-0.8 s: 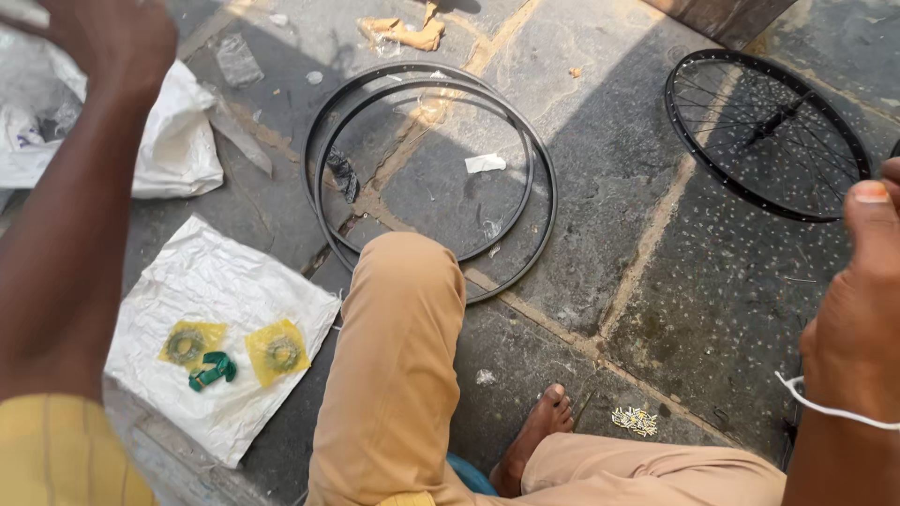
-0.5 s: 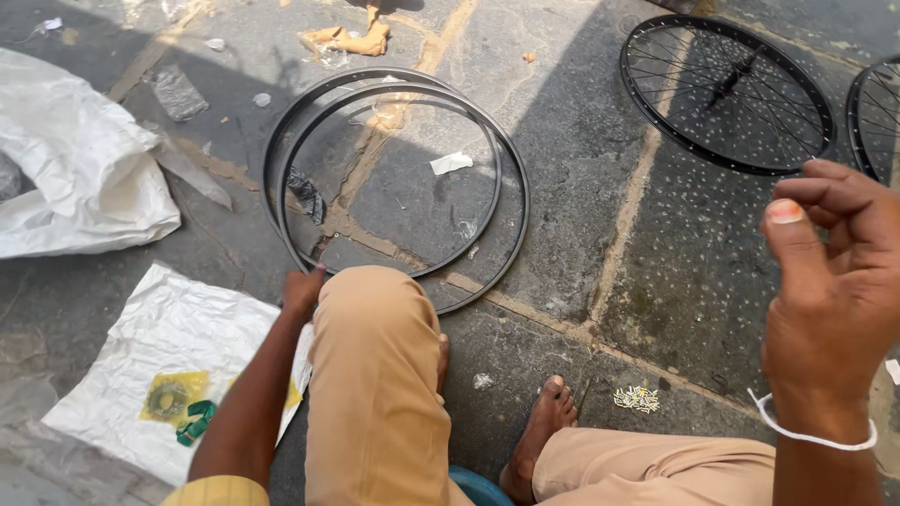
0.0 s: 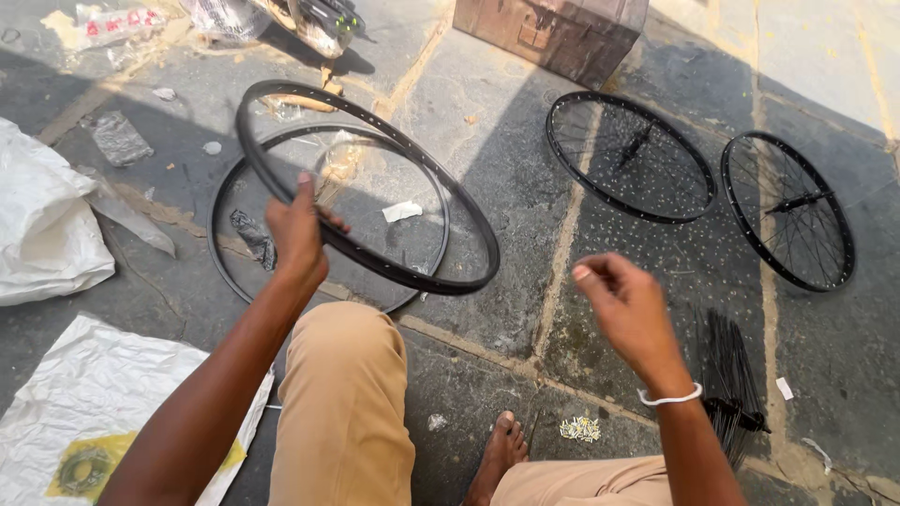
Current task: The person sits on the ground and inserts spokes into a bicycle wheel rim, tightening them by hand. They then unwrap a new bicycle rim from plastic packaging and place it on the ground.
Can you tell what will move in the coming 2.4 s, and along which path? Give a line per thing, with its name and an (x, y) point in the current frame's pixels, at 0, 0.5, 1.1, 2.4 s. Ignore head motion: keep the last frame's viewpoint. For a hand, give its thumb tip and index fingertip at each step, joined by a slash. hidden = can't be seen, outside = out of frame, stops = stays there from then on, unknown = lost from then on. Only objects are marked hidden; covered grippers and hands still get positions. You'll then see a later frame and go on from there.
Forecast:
black spokeless bicycle rim: (367, 187) (493, 185) (496, 167) (439, 215)
left hand: (306, 181)/(305, 199) (566, 159)/(542, 150) (539, 189)/(511, 161) (359, 223)/(348, 221)
right hand: (575, 272)/(575, 269) (488, 233)/(524, 222) (496, 365)/(507, 352) outside

